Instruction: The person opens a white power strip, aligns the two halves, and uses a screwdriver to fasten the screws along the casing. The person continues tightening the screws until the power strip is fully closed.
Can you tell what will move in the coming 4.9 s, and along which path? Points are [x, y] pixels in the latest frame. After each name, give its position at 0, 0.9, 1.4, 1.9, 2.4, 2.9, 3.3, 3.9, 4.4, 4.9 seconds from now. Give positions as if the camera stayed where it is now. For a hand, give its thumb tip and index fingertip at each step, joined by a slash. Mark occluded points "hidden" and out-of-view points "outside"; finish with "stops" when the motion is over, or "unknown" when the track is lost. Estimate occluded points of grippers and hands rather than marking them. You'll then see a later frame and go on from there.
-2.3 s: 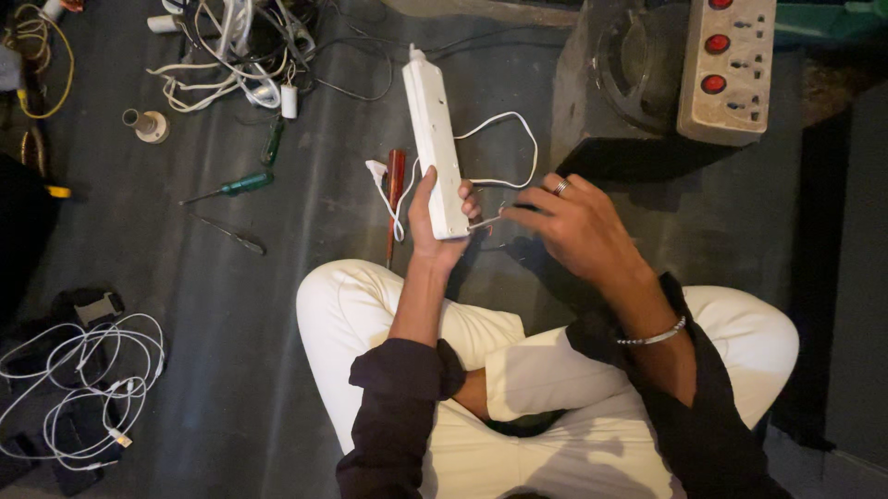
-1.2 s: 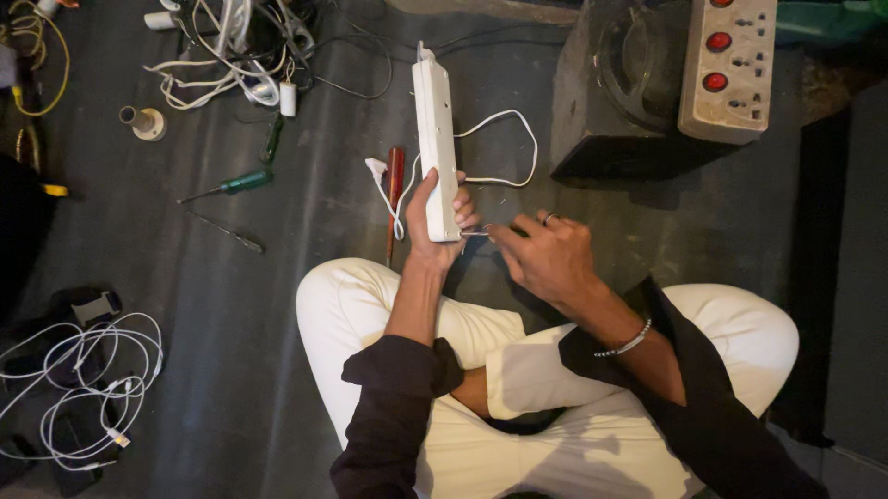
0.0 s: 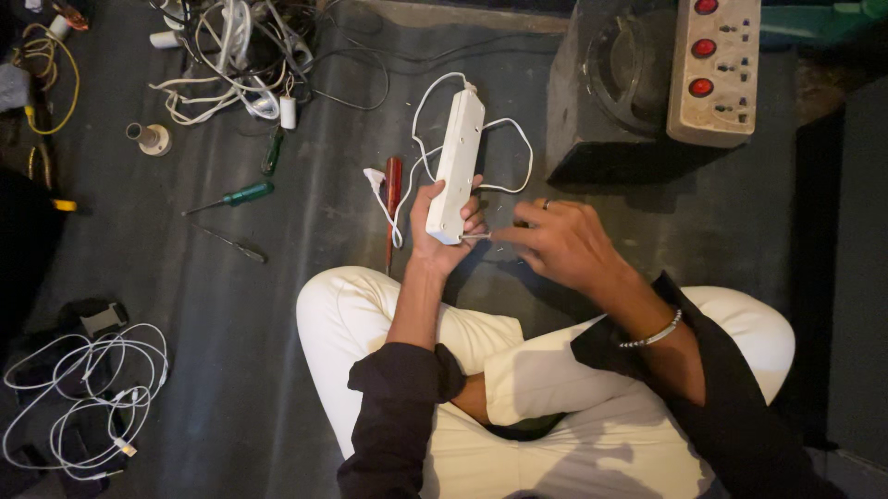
right hand: [519, 248]/[498, 236] [514, 252]/[498, 234] [499, 252]/[499, 234] [508, 227]/[518, 238] [509, 248]/[521, 232] [503, 244]/[516, 227] [516, 245]/[500, 221] [501, 252]/[495, 230] [501, 261]/[495, 243] [501, 264]/[491, 249]

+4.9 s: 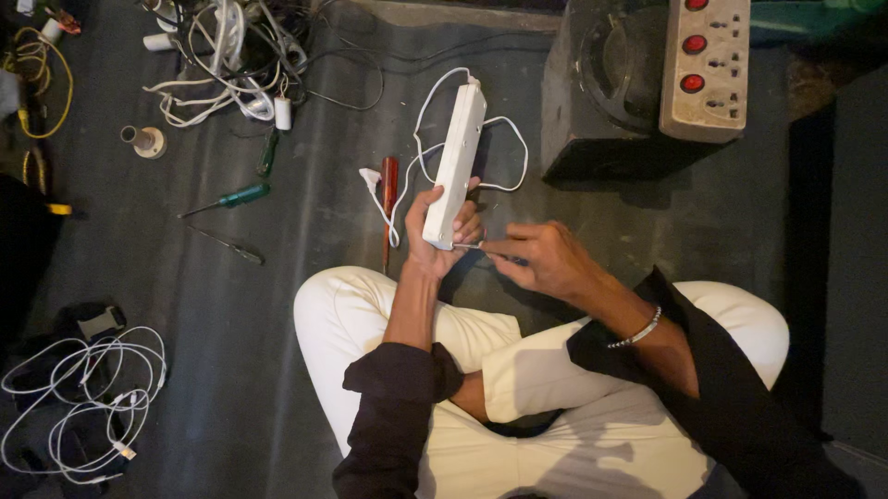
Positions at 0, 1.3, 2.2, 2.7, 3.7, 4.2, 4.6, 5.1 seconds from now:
white power strip with cord: [454, 165] [452, 161] [445, 160] [431, 168] [480, 182] [477, 185] [480, 174] [460, 195]
screwdriver with dark green handle: [486, 248] [494, 236] [496, 232] [514, 197] [511, 174] [503, 185] [513, 189] [491, 197]
left hand: [434, 188]/[477, 182] [446, 188]/[476, 175] [434, 185]/[470, 171] [445, 206]/[462, 175] [518, 234]/[514, 209] [517, 234]/[510, 219] [514, 255]/[482, 183] [455, 189]/[448, 165]
right hand: [498, 264]/[488, 249] [513, 250]/[501, 235] [508, 242]/[508, 225] [520, 212]/[527, 198] [473, 207]/[491, 160] [472, 220]/[482, 167] [477, 212]/[505, 157] [480, 222]/[484, 170]

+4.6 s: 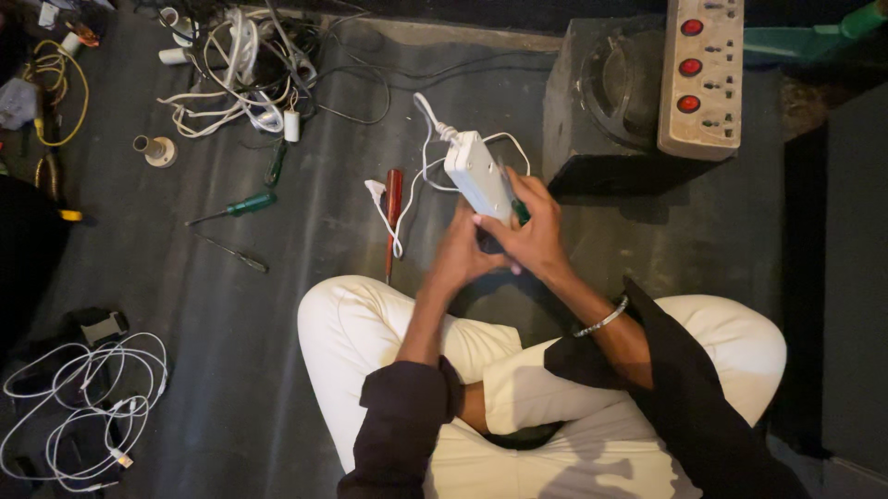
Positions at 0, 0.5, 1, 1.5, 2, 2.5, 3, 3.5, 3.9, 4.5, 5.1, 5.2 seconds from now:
white power strip with cord: [480, 184] [461, 204] [459, 202] [463, 196] [455, 198] [430, 193] [415, 180] [414, 178] [430, 176] [445, 186] [475, 198] [475, 199]
screwdriver with dark green handle: [512, 198] [491, 206] [508, 193] [546, 172] [540, 175] [533, 182] [525, 191] [505, 208] [501, 209] [521, 188] stops
left hand: [513, 263]/[482, 192] [456, 198]/[449, 175] [438, 190]/[432, 175] [474, 220]/[464, 205] [463, 215]/[452, 203] [418, 191]/[397, 180] [444, 192]/[417, 178] [442, 198]/[421, 181] [458, 205]/[441, 178] [463, 216]/[452, 185] [488, 218]/[478, 197] [488, 216]/[480, 196]
right hand: [476, 220]/[505, 168] [480, 231]/[484, 179] [488, 213]/[496, 187] [518, 182]/[524, 172] [517, 183]/[521, 176] [504, 202]/[516, 182] [511, 199]/[515, 196] [503, 221]/[505, 210] [499, 224]/[502, 213] [502, 208]/[507, 203] [502, 213]/[500, 205] [501, 213]/[500, 208]

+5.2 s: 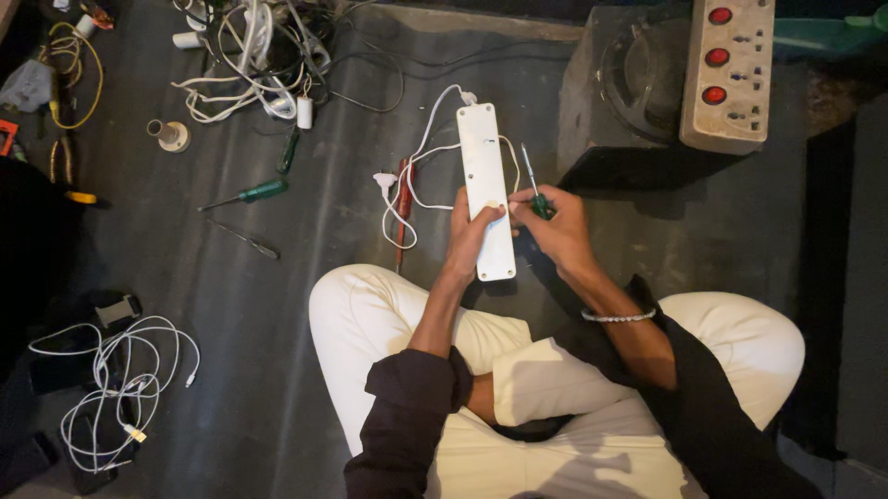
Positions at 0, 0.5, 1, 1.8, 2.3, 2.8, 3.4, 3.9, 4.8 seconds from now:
screwdriver with dark green handle: [534, 187] [539, 180] [527, 190] [521, 196] [517, 201] [511, 205] [527, 192] [543, 184] [526, 188]
left hand: [499, 209]/[491, 188] [491, 194]/[489, 191] [486, 195]/[486, 189] [484, 198]/[485, 185] [484, 196]/[485, 188] [484, 201]/[486, 192] [478, 195]/[478, 187] stops
right hand: [513, 207]/[511, 201] [512, 199]/[515, 192] [514, 206]/[514, 195] [517, 212]/[516, 196] [516, 214]/[513, 201] [515, 219]/[510, 197] [520, 208]/[531, 183] [542, 182]/[564, 159] [531, 192]/[541, 168]

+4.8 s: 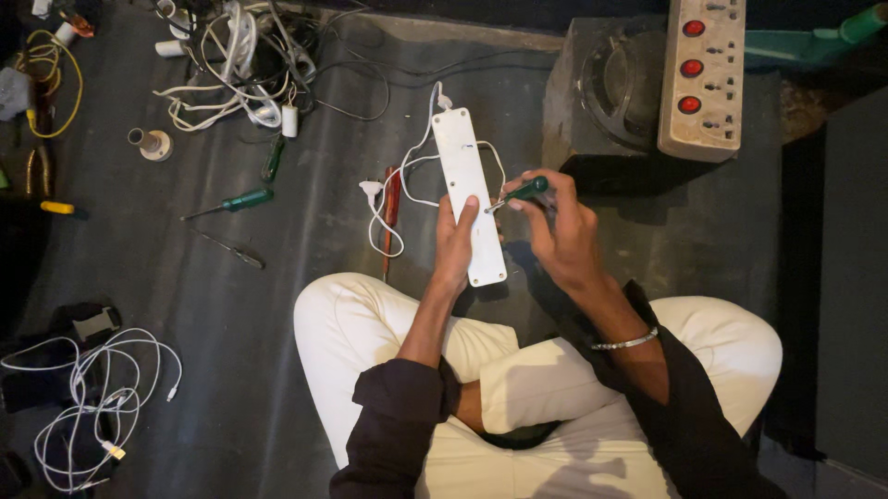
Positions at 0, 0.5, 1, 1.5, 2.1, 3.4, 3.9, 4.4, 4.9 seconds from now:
white power strip with cord: [469, 197] [470, 197] [470, 197] [474, 199] [463, 198] [458, 182] [450, 180] [452, 175] [464, 180]
screwdriver with dark green handle: [516, 195] [513, 200] [511, 205] [508, 206] [503, 210] [495, 218] [492, 223] [491, 220] [497, 225]
left hand: [472, 200]/[473, 195] [474, 200]/[474, 196] [474, 200]/[472, 194] [478, 203]/[477, 197] [467, 206]/[464, 202] [469, 204]/[456, 196] stops
right hand: [522, 199]/[532, 175] [521, 206]/[524, 180] [521, 211]/[518, 189] [526, 218]/[511, 179] [518, 217]/[511, 191] [521, 239]/[507, 217] [494, 230]/[504, 233] [498, 246]/[493, 221] [499, 235]/[497, 216]

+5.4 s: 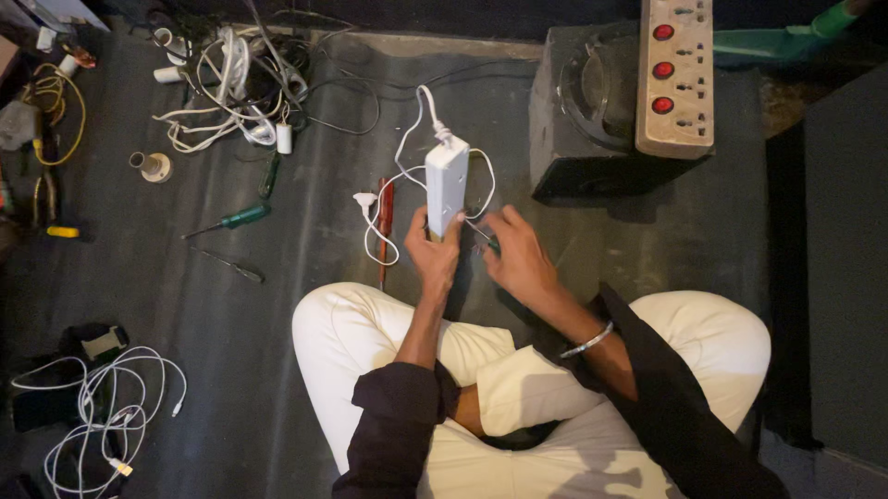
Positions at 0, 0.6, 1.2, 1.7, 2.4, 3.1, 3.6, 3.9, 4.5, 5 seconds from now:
white power strip with cord: [445, 191] [436, 189] [423, 191] [428, 191] [428, 190] [422, 189] [422, 192] [430, 193] [430, 192] [421, 190]
left hand: [460, 217]/[445, 209] [452, 212]/[438, 208] [447, 212]/[431, 207] [445, 212]/[428, 204] [448, 212]/[431, 207] [443, 214]/[434, 207] [439, 217]/[429, 210] [446, 216]/[434, 214] [445, 216]/[433, 211] [441, 211]/[426, 207]
right hand: [481, 248]/[482, 226] [484, 251]/[479, 224] [483, 246]/[474, 225] [478, 240]/[478, 230] [472, 239]/[494, 242] [475, 238]/[494, 245] [476, 243]/[488, 236] [482, 237]/[490, 246] [477, 240]/[494, 247] [477, 245]/[480, 231]

